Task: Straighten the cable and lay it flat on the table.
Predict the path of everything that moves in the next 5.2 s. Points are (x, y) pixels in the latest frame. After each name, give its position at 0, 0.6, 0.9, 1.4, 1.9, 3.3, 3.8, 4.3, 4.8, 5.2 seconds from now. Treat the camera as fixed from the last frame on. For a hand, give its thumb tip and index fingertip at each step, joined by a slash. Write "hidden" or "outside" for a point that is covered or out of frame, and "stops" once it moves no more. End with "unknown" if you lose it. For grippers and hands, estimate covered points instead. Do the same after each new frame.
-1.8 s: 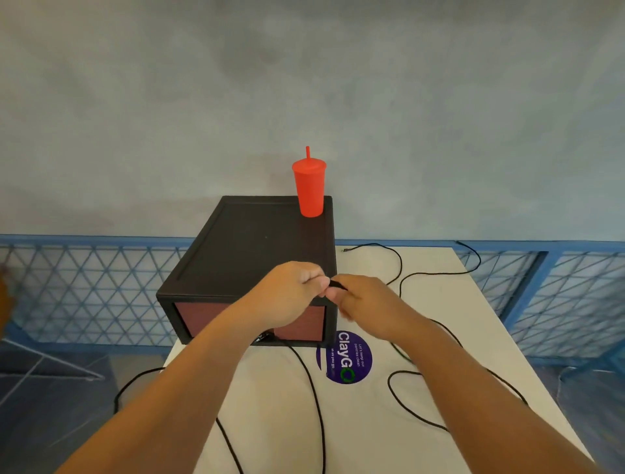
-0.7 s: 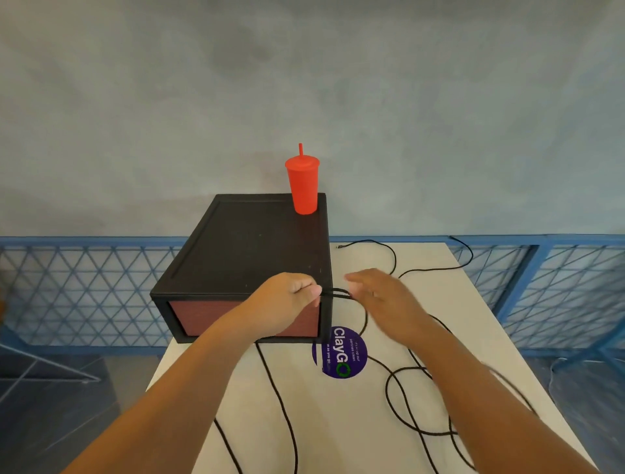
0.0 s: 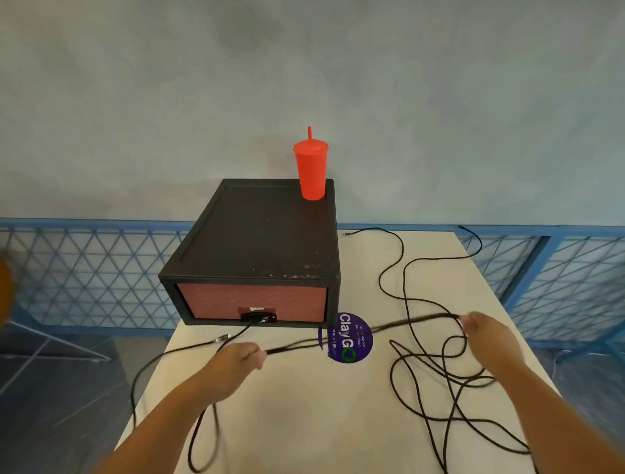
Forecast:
pair of black cables: (386, 326) (428, 376) (398, 376) (392, 414) (383, 403) (404, 416) (342, 401) (366, 394) (370, 382) (379, 360)
left hand: (263, 353)/(257, 369) (336, 386)/(333, 400) (266, 396)/(258, 408) (195, 417)/(185, 436) (141, 427)/(139, 416) (273, 400)/(284, 365) (246, 376)/(244, 384) (180, 389)/(180, 388) (228, 384)/(227, 351) (371, 365)/(374, 339)
right hand: (469, 318)/(462, 332) (350, 376)/(353, 389) (434, 371)/(440, 393) (449, 418)/(443, 414) (416, 405)/(419, 414) (338, 412)/(336, 407) (364, 415)/(356, 401) (407, 400)/(404, 399) (408, 389)/(400, 381) (391, 363)/(388, 355)

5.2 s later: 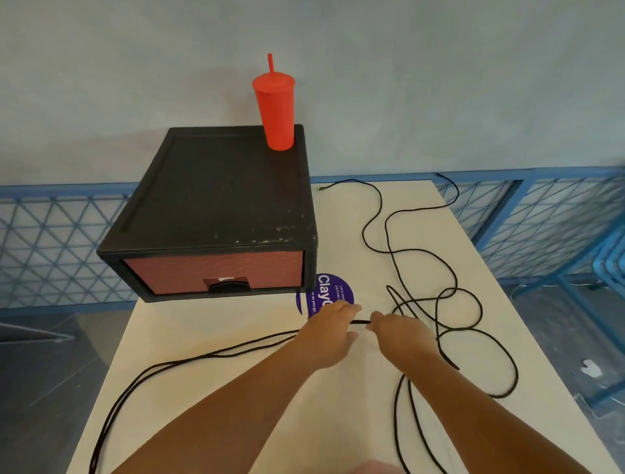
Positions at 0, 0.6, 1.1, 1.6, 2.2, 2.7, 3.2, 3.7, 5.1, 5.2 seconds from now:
pair of black cables: (363, 322) (382, 297) (384, 265) (394, 270) (400, 279) (370, 282) (373, 304) (374, 316) (367, 338) (367, 339)
left hand: (356, 328)/(358, 300) (349, 286)/(348, 299) (290, 232)/(295, 243) (321, 296)/(321, 277) (306, 416)/(305, 408) outside/(243, 469) outside outside (357, 435)/(364, 439) (351, 418)/(359, 418)
right hand: (376, 323)/(373, 315) (394, 307)/(401, 313) (426, 282)/(433, 300) (438, 285)/(439, 309) (446, 290)/(439, 308) (422, 306)/(423, 320) (418, 334)/(419, 344) (410, 343)/(412, 359) (376, 349)/(379, 365) (376, 351)/(381, 368)

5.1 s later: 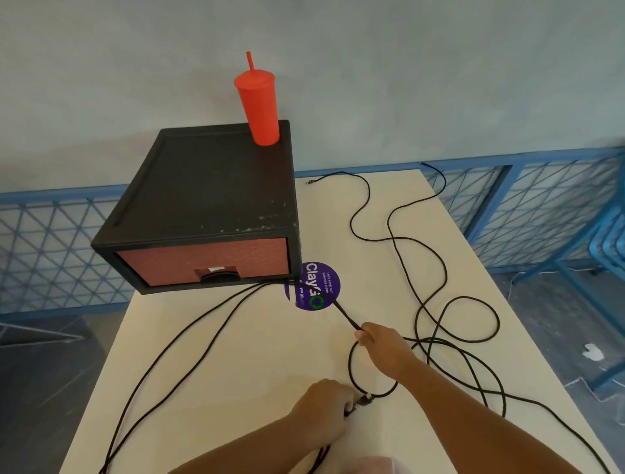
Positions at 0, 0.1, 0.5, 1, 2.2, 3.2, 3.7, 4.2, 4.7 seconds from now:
pair of black cables: (349, 319) (349, 319) (341, 333) (357, 326) (354, 330) (353, 334) (369, 304) (371, 303) (369, 310)
left hand: (339, 409)/(345, 411) (334, 393)/(342, 393) (346, 363)/(355, 367) (259, 349)/(270, 340) (121, 432)/(125, 412) (287, 384)/(277, 350) (259, 369)/(273, 357) (320, 396)/(324, 363) (311, 366)/(316, 356)
right hand: (357, 328)/(362, 344) (358, 331)/(363, 347) (346, 338)/(349, 361) (384, 327)/(390, 334) (440, 313)/(442, 317) (374, 334)/(380, 345) (400, 306)/(400, 308) (392, 308)/(389, 307) (379, 320)/(372, 309)

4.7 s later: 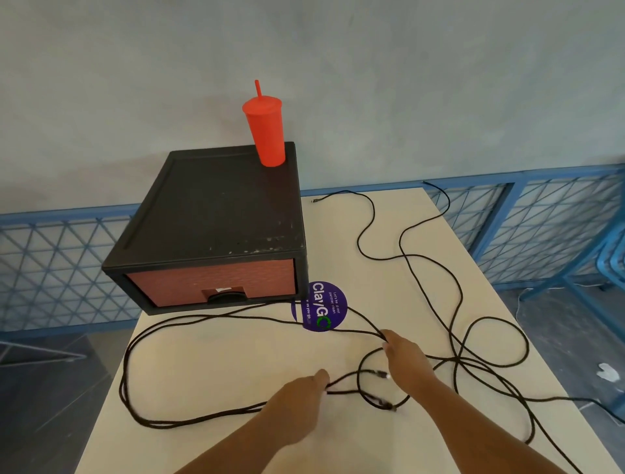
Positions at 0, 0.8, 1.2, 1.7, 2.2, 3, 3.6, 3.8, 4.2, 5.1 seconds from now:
pair of black cables: (376, 332) (346, 335) (368, 301) (361, 268) (356, 283) (354, 224) (348, 168) (346, 174) (343, 182) (337, 191)
left hand: (318, 392)/(323, 380) (337, 333)/(327, 338) (269, 303)/(265, 322) (312, 304)/(303, 276) (350, 285)/(346, 270) (288, 188)/(287, 205) (257, 101)/(256, 119) (238, 98)/(239, 119) (177, 85)/(183, 101) (206, 113)/(216, 146)
right hand: (387, 342)/(379, 331) (343, 338)/(333, 331) (428, 303)/(426, 308) (388, 269)/(394, 274) (353, 289)/(353, 305) (400, 252)/(399, 249) (399, 224)/(402, 207) (435, 232)/(442, 247) (495, 264)/(491, 273) (463, 204)/(461, 218)

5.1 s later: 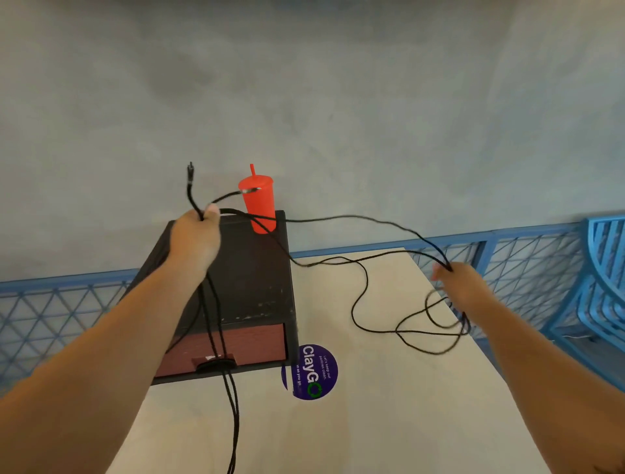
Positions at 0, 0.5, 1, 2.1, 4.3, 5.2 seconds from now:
pair of black cables: (322, 262) (322, 242) (311, 328) (342, 224) (354, 282) (389, 310)
left hand: (210, 201)/(216, 226) (301, 221)/(305, 241) (284, 252)/(287, 258) (288, 200)/(287, 225) (358, 309)/(358, 308) (401, 325)/(404, 333)
right hand: (434, 269)/(433, 282) (330, 246)/(341, 265) (428, 245)/(434, 272) (416, 247)/(427, 258) (434, 291)/(420, 298) (402, 305)/(403, 298)

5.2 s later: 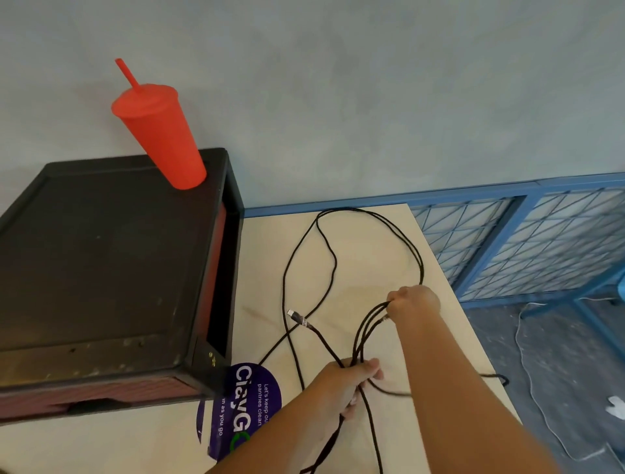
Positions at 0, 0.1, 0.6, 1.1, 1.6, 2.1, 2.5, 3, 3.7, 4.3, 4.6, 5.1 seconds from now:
pair of black cables: (366, 323) (368, 339) (377, 385) (294, 369) (289, 471) outside outside outside outside outside outside outside
left hand: (380, 362)/(382, 382) (370, 378)/(370, 400) (354, 435)/(351, 459) (351, 412)/(358, 444) (276, 470)/outside outside outside outside outside outside outside outside
right hand: (390, 308)/(392, 294) (420, 328)/(401, 295) (428, 294)/(425, 299) (394, 444)/(407, 422) outside outside outside outside outside/(196, 461) (343, 431)/(327, 459) (392, 468)/(390, 473) outside

